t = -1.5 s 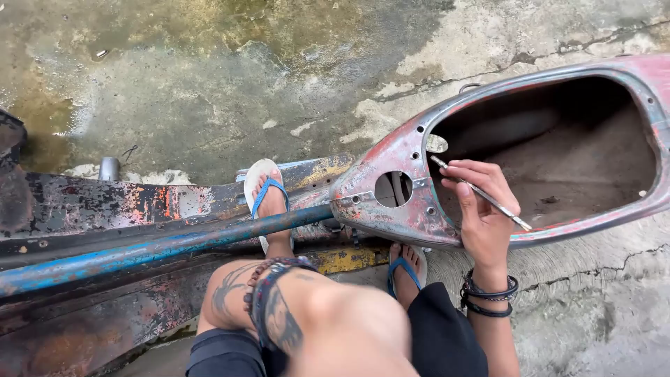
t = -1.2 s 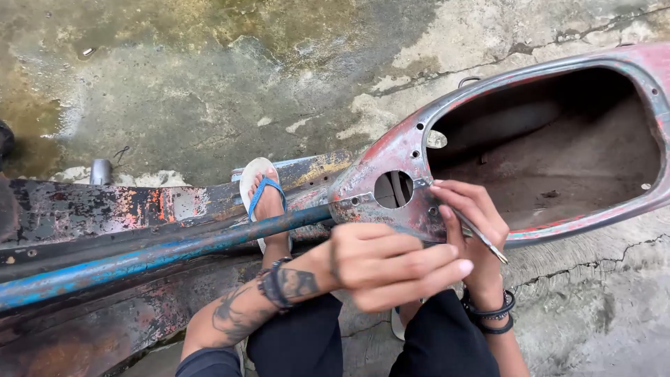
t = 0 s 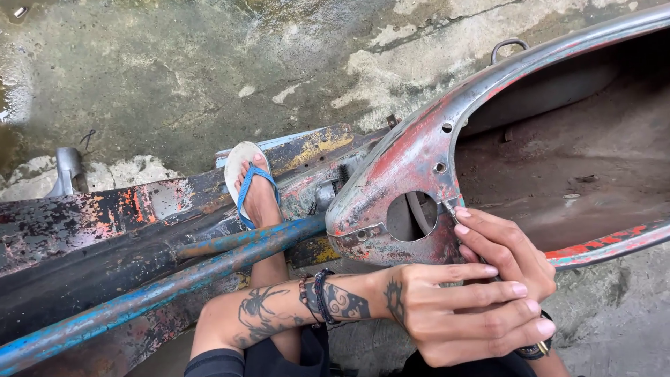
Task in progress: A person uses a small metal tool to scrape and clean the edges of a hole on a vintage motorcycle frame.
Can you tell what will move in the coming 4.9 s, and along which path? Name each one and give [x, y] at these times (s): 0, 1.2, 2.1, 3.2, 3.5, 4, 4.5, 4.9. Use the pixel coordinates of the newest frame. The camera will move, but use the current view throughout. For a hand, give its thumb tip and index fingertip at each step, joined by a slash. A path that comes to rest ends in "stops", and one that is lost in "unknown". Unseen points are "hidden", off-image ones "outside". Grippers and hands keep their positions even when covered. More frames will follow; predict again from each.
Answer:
thin metal scraping tool: [492, 262] [481, 271] [486, 270] [485, 262] [489, 277] [496, 271] [490, 271] [486, 271]
left hand: [517, 316]/[545, 325] [503, 321]/[521, 325] [522, 333]/[527, 323] [518, 333]/[520, 322] [500, 313]/[530, 321] [509, 305]/[533, 306] [511, 304]/[533, 303] [507, 289]/[526, 281]
right hand: [458, 243]/[453, 231] [455, 239]/[449, 227] [451, 238]/[445, 221] [453, 234]/[447, 217] [456, 242]/[453, 231] [461, 248]/[450, 230] [456, 246]/[449, 227] [450, 238]/[442, 229]

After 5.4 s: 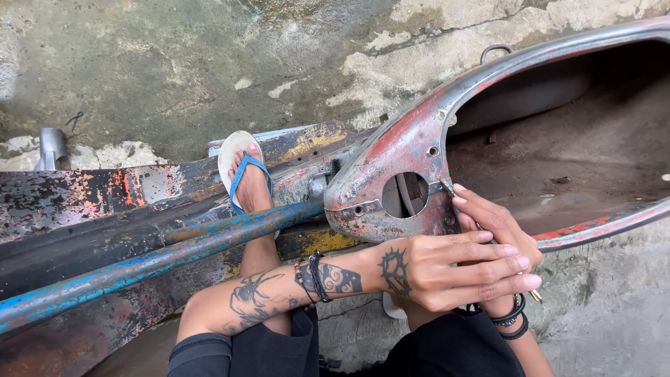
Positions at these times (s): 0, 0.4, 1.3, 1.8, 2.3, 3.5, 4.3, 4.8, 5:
thin metal scraping tool: [490, 241] [481, 238] [478, 241] [471, 246] [471, 230] [490, 245] [484, 242] [475, 239] [473, 232]
left hand: [502, 280]/[532, 278] [497, 274]/[521, 275] [486, 289]/[513, 277] [476, 252]/[503, 247] [482, 273]/[500, 274] [493, 282]/[527, 279] [485, 272]/[514, 269] [488, 283]/[517, 276] [484, 276]/[512, 272]
right hand: [458, 221]/[455, 204] [455, 213]/[450, 196] [446, 206]/[445, 196] [445, 214]/[449, 205] [450, 203]/[455, 201] [456, 211]/[462, 213] [452, 212]/[462, 216] [443, 207]/[447, 209] [444, 200]/[448, 206]

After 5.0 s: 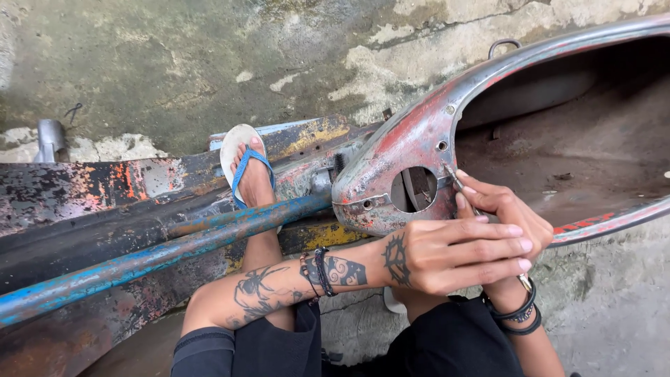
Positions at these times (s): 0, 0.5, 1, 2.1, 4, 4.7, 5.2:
thin metal scraping tool: [487, 226] [492, 236] [504, 232] [544, 247] [507, 203] [563, 55] [519, 97]
left hand: [504, 269]/[531, 265] [508, 271]/[539, 269] [507, 288]/[531, 287] [456, 269]/[459, 271] outside [467, 129]/[446, 18] [485, 94]/[490, 71]
right hand: [458, 194]/[461, 199] [457, 199]/[461, 203] [484, 203]/[492, 207] [529, 246]/[531, 230] [480, 188]/[481, 173] [530, 57]/[525, 28] [482, 122]/[487, 141]

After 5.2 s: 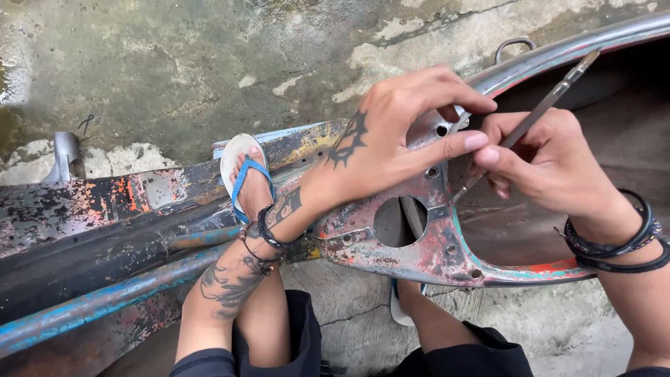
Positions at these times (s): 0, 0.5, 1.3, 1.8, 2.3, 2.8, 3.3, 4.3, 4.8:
thin metal scraping tool: [527, 125] [567, 212] [504, 254] [497, 272] [478, 260] [509, 249] [571, 237] [529, 287] [519, 300]
left hand: [480, 135]/[488, 106] [459, 150]/[466, 111] [457, 155]/[454, 94] [464, 166]/[467, 89] [459, 142]/[468, 89] [466, 179]/[471, 164] [462, 208]/[438, 201] [465, 157]/[433, 161] [454, 148]/[436, 157]
right hand: [483, 152]/[488, 172] [508, 220]/[503, 211] [491, 250]/[488, 213] [483, 258]/[468, 226] [465, 250]/[454, 223] [497, 249]/[508, 208] [519, 232]/[533, 200] [483, 249]/[487, 243] [486, 260]/[490, 251]

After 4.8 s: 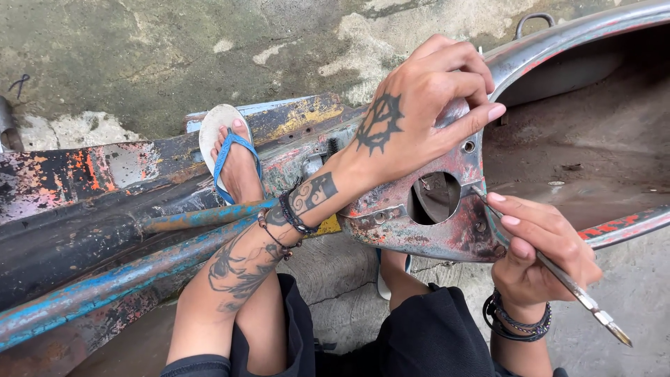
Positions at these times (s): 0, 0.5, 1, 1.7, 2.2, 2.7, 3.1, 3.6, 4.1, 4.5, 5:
thin metal scraping tool: [552, 266] [545, 264] [495, 263] [501, 261] [436, 285] [458, 285] [499, 300] [509, 318] [514, 317] [542, 255] [528, 265]
left hand: [496, 108]/[472, 119] [495, 108]/[471, 117] [495, 108]/[470, 117] [494, 110]/[472, 117] [491, 109]/[470, 115] [488, 108]/[468, 115] [493, 107]/[471, 118] [497, 105]/[476, 115] [497, 104]/[476, 114] [495, 115]/[485, 109] [487, 117]/[490, 86]
right hand: [518, 228]/[516, 220] [512, 225]/[509, 220] [477, 234]/[482, 232] [490, 238]/[487, 232] [409, 266]/[409, 257] [440, 270]/[441, 262] [483, 273]/[480, 272] [488, 291]/[488, 292] [495, 286]/[497, 288] [508, 215]/[510, 215] [505, 220]/[500, 220]

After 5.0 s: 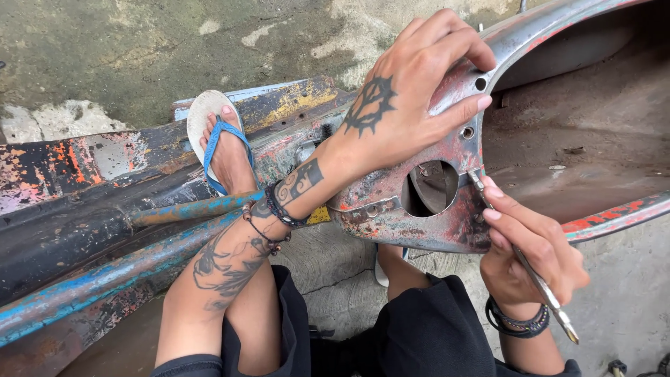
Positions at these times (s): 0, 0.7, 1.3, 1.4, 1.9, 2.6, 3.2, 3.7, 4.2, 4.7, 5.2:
thin metal scraping tool: [523, 258] [514, 237] [520, 251] [510, 243] [534, 251] [509, 254] [521, 240] [574, 246] [573, 241] [581, 205] [659, 11]
left hand: [482, 103]/[485, 70] [472, 105]/[475, 77] [471, 102]/[479, 75] [472, 100]/[480, 76] [472, 101]/[480, 77] [474, 100]/[483, 76] [477, 103]/[485, 77] [471, 162]/[520, 45] [478, 89]/[504, 60] [499, 119]/[507, 69] [492, 91]/outside
right hand: [500, 211]/[495, 211] [492, 203]/[486, 202] [498, 209]/[491, 209] [489, 206]/[484, 205] [504, 210]/[496, 209] [489, 212]/[481, 210] [502, 206]/[498, 201] [570, 228]/[549, 207] [560, 221]/[538, 201] [534, 184]/[533, 172] [636, 3]/[623, 6]

